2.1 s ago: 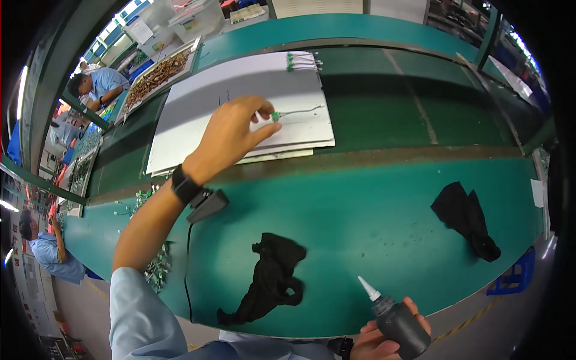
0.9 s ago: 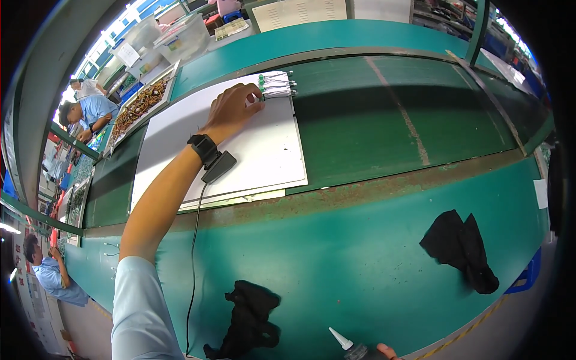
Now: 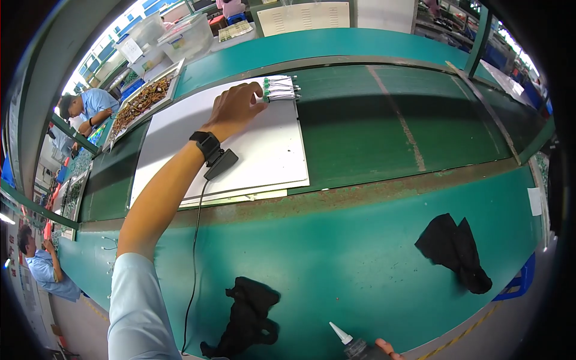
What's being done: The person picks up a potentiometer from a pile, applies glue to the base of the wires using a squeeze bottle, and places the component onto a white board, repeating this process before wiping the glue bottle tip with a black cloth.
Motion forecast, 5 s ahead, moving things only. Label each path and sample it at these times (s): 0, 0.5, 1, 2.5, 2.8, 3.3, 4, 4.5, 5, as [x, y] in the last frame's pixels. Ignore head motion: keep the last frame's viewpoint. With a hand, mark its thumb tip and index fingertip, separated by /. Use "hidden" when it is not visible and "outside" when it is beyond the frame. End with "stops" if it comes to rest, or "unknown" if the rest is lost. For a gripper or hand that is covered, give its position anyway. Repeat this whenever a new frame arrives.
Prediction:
dark glue squeeze bottle with white nozzle: [362, 351] [394, 335] [394, 336] [380, 330] [370, 335] [364, 344] outside outside outside
green potentiometer with wires: hidden hidden hidden [122, 256] [106, 253] [185, 275] [217, 315] [223, 322] [223, 323]
left hand: [264, 105]/[258, 97] [178, 98]/[178, 96] [125, 185]/[126, 186] [121, 256]/[118, 258] [109, 255]/[110, 254] [177, 270]/[186, 272] [216, 316]/[206, 311] [219, 318]/[210, 317] [219, 320]/[209, 319]
right hand: [381, 347]/[359, 345] [402, 342]/[387, 339] [398, 354]/[400, 337] [372, 341]/[400, 333] [389, 357]/[385, 326] outside/[378, 330] outside outside outside

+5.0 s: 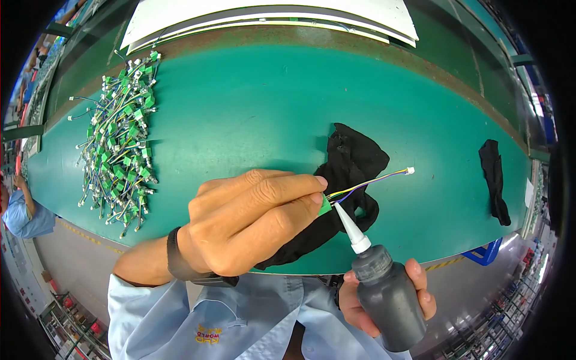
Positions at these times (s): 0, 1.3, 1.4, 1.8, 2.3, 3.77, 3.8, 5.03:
dark glue squeeze bottle with white nozzle: [387, 295] [386, 295] [389, 293] [388, 295] [388, 294] [402, 290] [402, 290] [393, 294]
green potentiometer with wires: [325, 204] [325, 205] [324, 205] [324, 204] [323, 205] [320, 204] [320, 204] [323, 190]
left hand: [303, 199]/[306, 198] [305, 198]/[307, 199] [305, 198]/[306, 199] [305, 200]/[306, 200] [306, 201]/[303, 199] [304, 203]/[300, 200] [304, 203]/[301, 200] [304, 185]/[319, 196]
right hand: [365, 329]/[424, 313] [368, 331]/[419, 296] [367, 326]/[423, 299] [368, 323]/[421, 297] [373, 334]/[424, 301] [397, 333]/[435, 287] [396, 333]/[435, 288] [382, 335]/[433, 305]

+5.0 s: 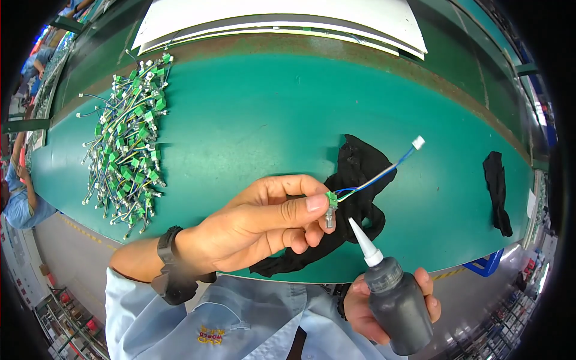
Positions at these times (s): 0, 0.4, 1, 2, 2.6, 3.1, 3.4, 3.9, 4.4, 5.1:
dark glue squeeze bottle with white nozzle: [396, 302] [392, 298] [389, 297] [391, 297] [392, 297] [393, 297] [394, 294] [428, 254] [423, 256] [425, 266]
left hand: [314, 195]/[328, 206] [319, 207]/[331, 213] [319, 209]/[330, 214] unknown
right hand: [384, 343]/[435, 314] [370, 329]/[424, 301] [371, 336]/[424, 293] [372, 332]/[424, 291] [372, 336]/[426, 298] [373, 330]/[425, 287] [382, 339]/[435, 302] [445, 287]/[447, 241] [443, 284]/[441, 237] [441, 291]/[447, 246]

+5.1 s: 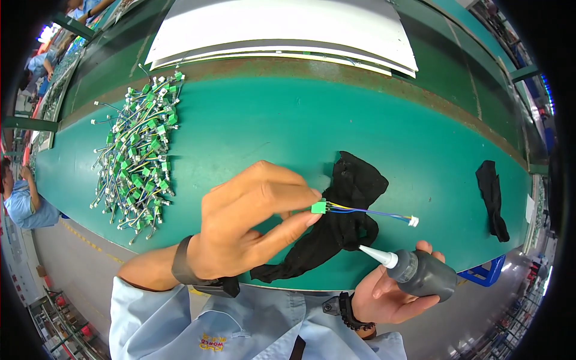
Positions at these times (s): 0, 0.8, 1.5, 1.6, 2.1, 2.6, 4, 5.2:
dark glue squeeze bottle with white nozzle: [419, 273] [415, 271] [436, 273] [442, 275] [443, 279] [426, 281] [440, 274] [447, 257]
green potentiometer with wires: [320, 207] [287, 139] [274, 134] [273, 134] [314, 68] [372, 1] outside hidden
left hand: [307, 210]/[308, 195] [279, 153]/[280, 141] [268, 144]/[264, 123] [267, 142]/[266, 121] [308, 79]/[309, 62] [368, 3]/outside outside [165, 112]/[162, 103]
right hand: [435, 295]/[440, 253] [432, 297]/[435, 250] [450, 297]/[451, 257] [453, 297]/[455, 260] [442, 287]/[464, 269] [444, 287]/[440, 255] [446, 292]/[451, 261] [448, 274]/[456, 256]

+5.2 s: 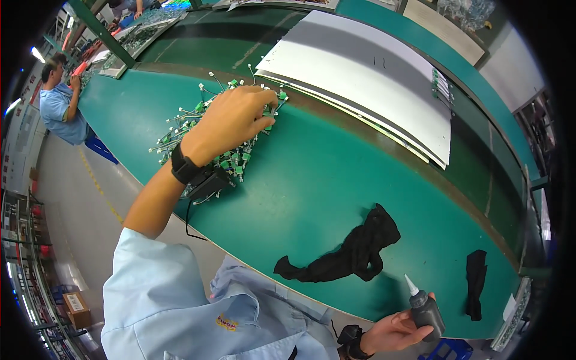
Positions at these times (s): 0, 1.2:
green potentiometer with wires: [269, 111] [331, 159]
left hand: [268, 116]/[269, 108] [319, 153]/[316, 151]
right hand: [422, 325]/[433, 314] [434, 330]/[429, 304]

